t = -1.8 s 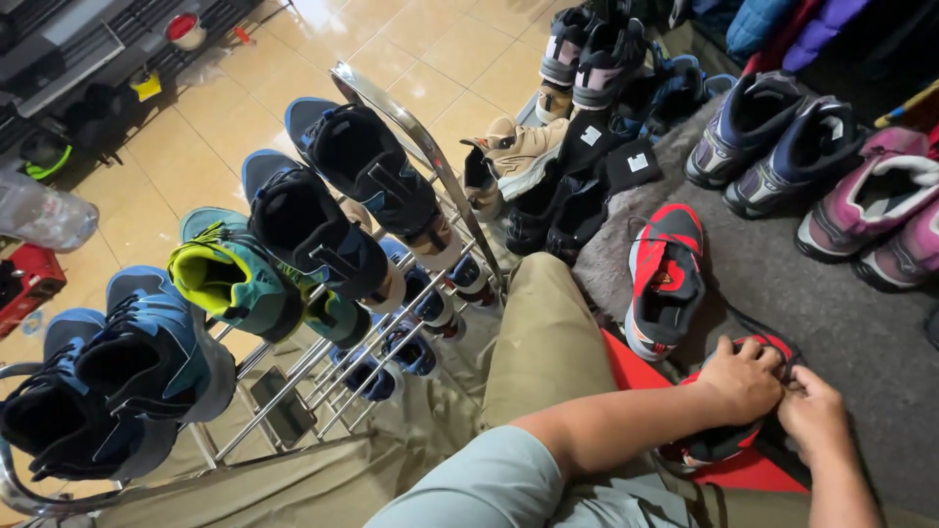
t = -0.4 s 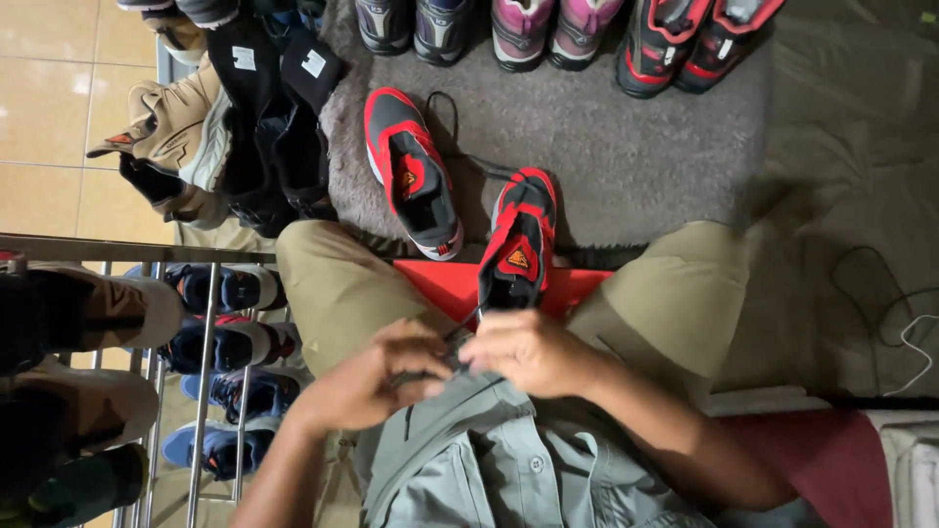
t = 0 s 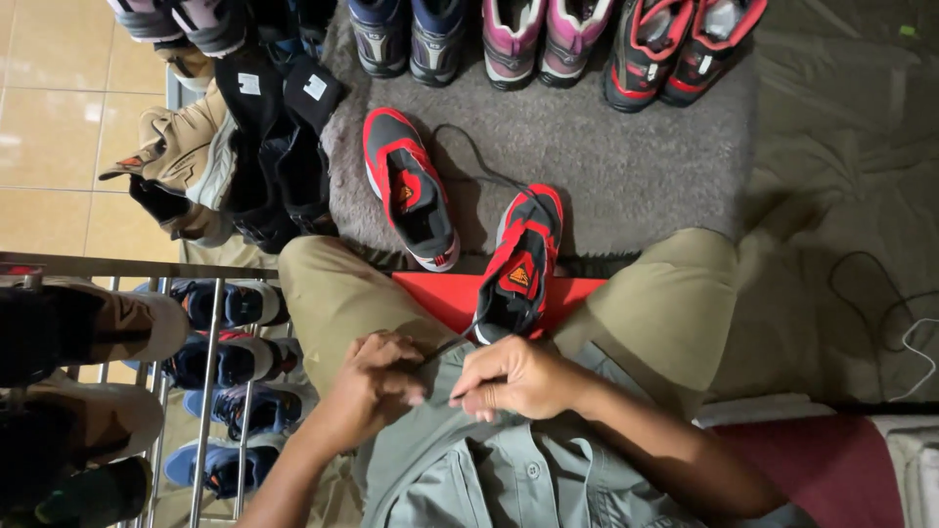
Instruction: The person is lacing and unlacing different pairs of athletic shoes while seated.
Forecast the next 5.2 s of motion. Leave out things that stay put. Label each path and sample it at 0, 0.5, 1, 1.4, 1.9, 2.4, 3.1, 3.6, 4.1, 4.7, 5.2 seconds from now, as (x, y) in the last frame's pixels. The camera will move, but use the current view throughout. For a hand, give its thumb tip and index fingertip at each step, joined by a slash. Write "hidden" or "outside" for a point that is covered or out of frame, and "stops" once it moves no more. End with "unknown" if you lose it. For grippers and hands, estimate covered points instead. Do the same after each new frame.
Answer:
black shoelace: (472, 323) (537, 241) (539, 244) (531, 261) (512, 248) (529, 228) (482, 297) (484, 303) (503, 289) (521, 230) (529, 228)
left hand: (423, 397)/(420, 401) (539, 277)/(539, 280) (549, 256)/(549, 255) (538, 251)/(538, 249) (520, 264)/(515, 252) (548, 311)/(556, 297) (427, 221)/(405, 208) (481, 273)/(489, 248) (478, 246)/(483, 242) (281, 201)/(270, 190) (535, 253)/(527, 242)
right hand: (463, 406)/(455, 403) (536, 263)/(525, 265) (537, 261)/(531, 279) (525, 276)/(526, 290) (506, 298)/(506, 316) (522, 347)/(497, 352) (468, 370)/(459, 375) (452, 412)/(468, 427) (532, 417)/(532, 404) (888, 223)/(896, 206) (563, 237)/(559, 220)

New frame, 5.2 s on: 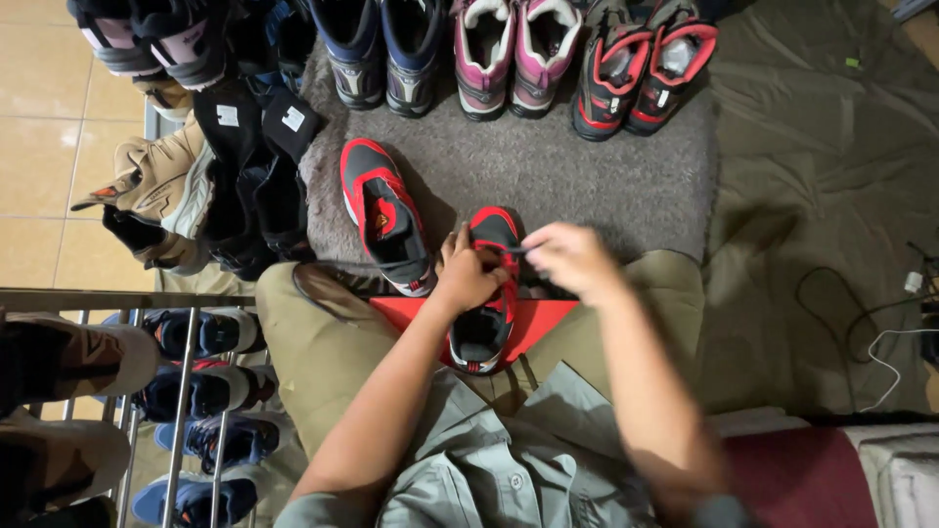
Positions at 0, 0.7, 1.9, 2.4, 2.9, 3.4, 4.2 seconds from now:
black shoelace: (506, 251) (499, 258) (498, 257) (496, 256) (486, 255) (490, 254) (443, 262)
left hand: (512, 275)/(505, 263) (498, 281)/(496, 263) (494, 268)/(497, 260) (489, 271)/(495, 263) (494, 271)/(498, 260) (494, 272)/(494, 258) (145, 283)/(152, 291)
right hand: (538, 260)/(534, 243) (507, 258)/(512, 257) (515, 258)/(506, 254) (510, 257)/(506, 255) (510, 265)/(498, 258) (498, 258)/(497, 248) (496, 261)/(493, 247)

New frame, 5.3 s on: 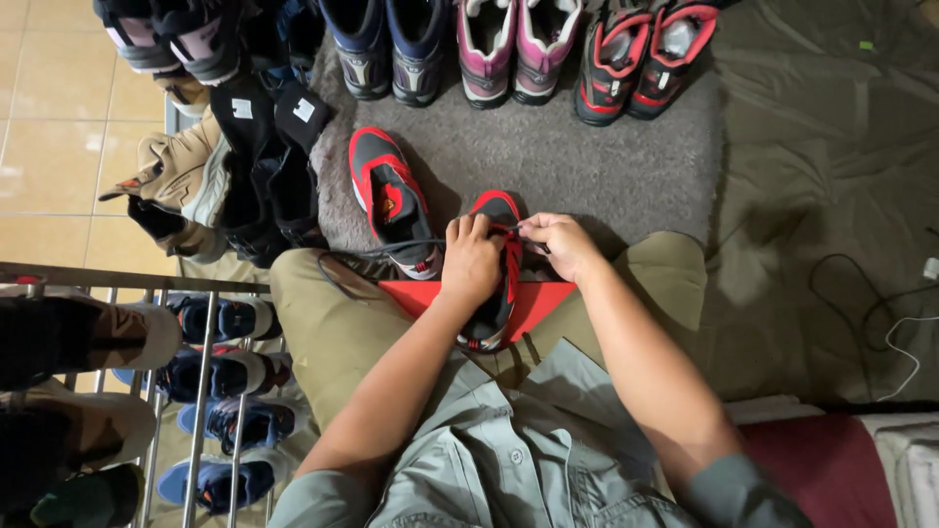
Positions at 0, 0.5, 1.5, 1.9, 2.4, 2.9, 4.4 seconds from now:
red and gray sneaker: (491, 271) (489, 270) (487, 271) (487, 269) (486, 268) (474, 263) (486, 273)
black shoelace: (506, 230) (493, 240) (494, 230) (487, 227) (467, 221) (477, 218) (469, 238)
left hand: (500, 250)/(499, 249) (500, 375)/(501, 382) (476, 221)/(476, 214) (456, 239)/(458, 236) (281, 163)/(287, 172) (416, 151)/(424, 152) (469, 254)/(462, 234)
right hand: (522, 229)/(518, 227) (515, 233)/(514, 234) (502, 247)/(509, 231) (503, 247)/(510, 232) (505, 246)/(512, 229) (499, 234)/(495, 228) (476, 232)/(472, 231)

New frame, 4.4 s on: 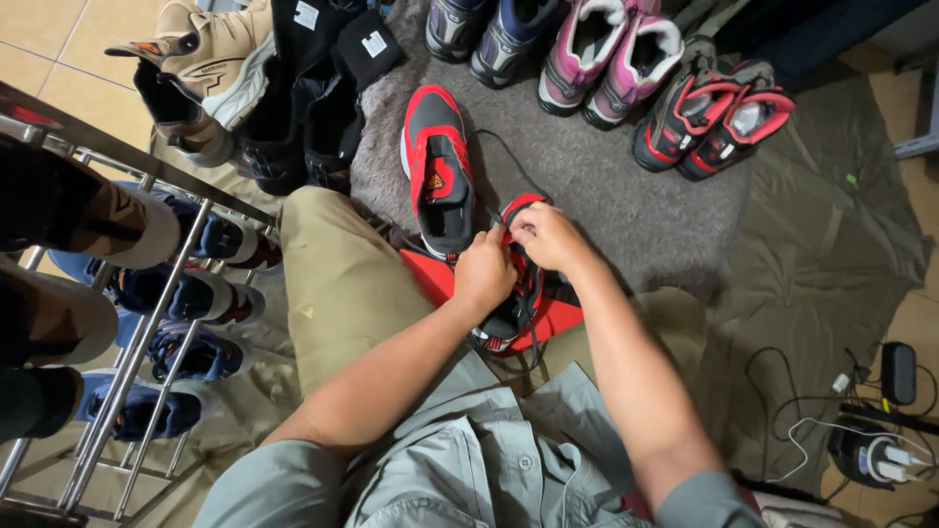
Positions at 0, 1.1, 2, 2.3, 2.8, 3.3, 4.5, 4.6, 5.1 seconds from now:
red and gray sneaker: (514, 276) (529, 275) (525, 275) (523, 270) (543, 281) (565, 279) (540, 277) stops
black shoelace: (509, 236) (545, 233) (533, 231) (548, 229) (573, 242) (572, 241) (554, 249) stops
left hand: (506, 252)/(502, 229) (515, 271)/(522, 230) (514, 254)/(528, 230) (501, 248)/(515, 217) (553, 280)/(530, 253) (548, 247)/(542, 255) (555, 282)/(553, 264) (557, 282)/(554, 265) (542, 270)/(557, 262)
right hand: (518, 233)/(514, 230) (571, 244)/(566, 248) (543, 241)/(546, 242) (626, 247)/(632, 242) (681, 257)/(700, 251) (589, 266)/(586, 240) (566, 262)/(559, 259) (560, 263)/(557, 258) (556, 266)/(554, 267)

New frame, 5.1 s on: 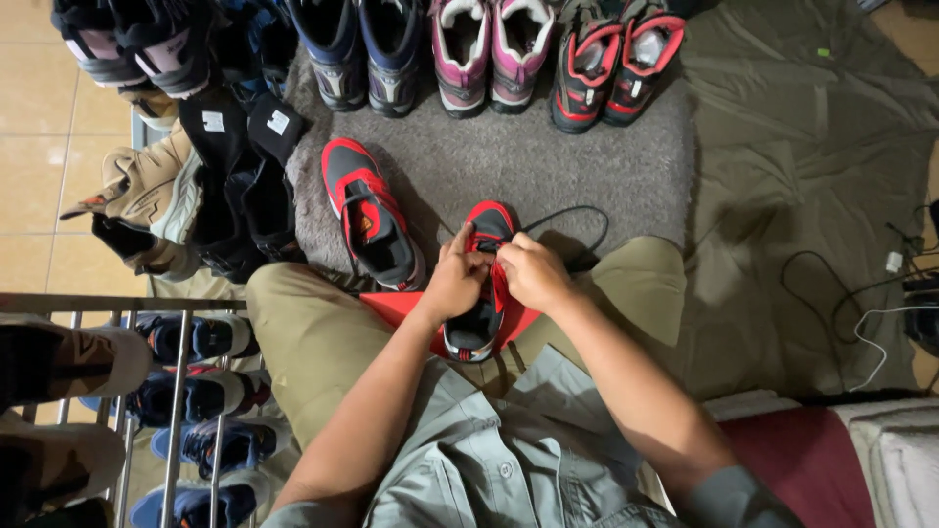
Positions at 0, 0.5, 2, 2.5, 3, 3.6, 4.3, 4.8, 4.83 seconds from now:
black shoelace: (491, 246) (489, 248) (489, 254) (477, 258) (496, 250) (494, 253) (476, 265) (482, 248) (483, 247)
left hand: (487, 273)/(500, 261) (493, 269)/(495, 259) (491, 274)/(487, 274) (366, 260)/(366, 262) (494, 272)/(497, 265) (487, 292)/(484, 286) (476, 338)/(448, 345) (477, 279)/(465, 271) (473, 276)/(465, 270)
right hand: (504, 264)/(503, 265) (495, 259)/(490, 248) (499, 278)/(496, 273) (500, 266)/(495, 247) (513, 260)/(505, 244) (517, 256)/(513, 242) (491, 267)/(493, 256) stops

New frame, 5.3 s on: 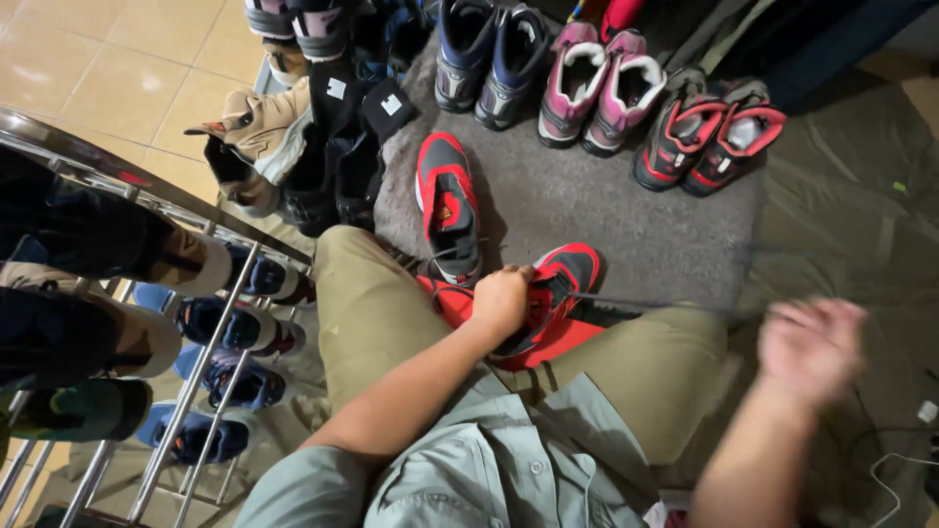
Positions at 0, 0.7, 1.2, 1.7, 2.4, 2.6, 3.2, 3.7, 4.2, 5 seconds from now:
red and gray sneaker: (538, 301) (536, 290) (533, 291) (533, 293) (532, 291) (524, 284) (521, 277) (522, 288) stops
black shoelace: (572, 295) (580, 305) (546, 281) (540, 281) (534, 268) (534, 263) (546, 266) (556, 274) (538, 259) (540, 266)
left hand: (521, 289)/(531, 278) (515, 283)/(535, 265) (524, 280)/(527, 285) (522, 283)/(524, 288) (514, 278)/(525, 266) (509, 273)/(518, 259) (499, 271)/(511, 253) (522, 274)/(511, 257) (450, 189)/(436, 165) (552, 306)/(540, 275)
right hand: (842, 314)/(847, 315) (765, 279)/(773, 269) (556, 273)/(548, 267) (551, 271)/(545, 277) (528, 275)/(531, 274) (554, 280)/(552, 284) (887, 355)/(883, 365) (827, 301)/(833, 300) (568, 277)/(563, 268) (552, 275)/(553, 268)

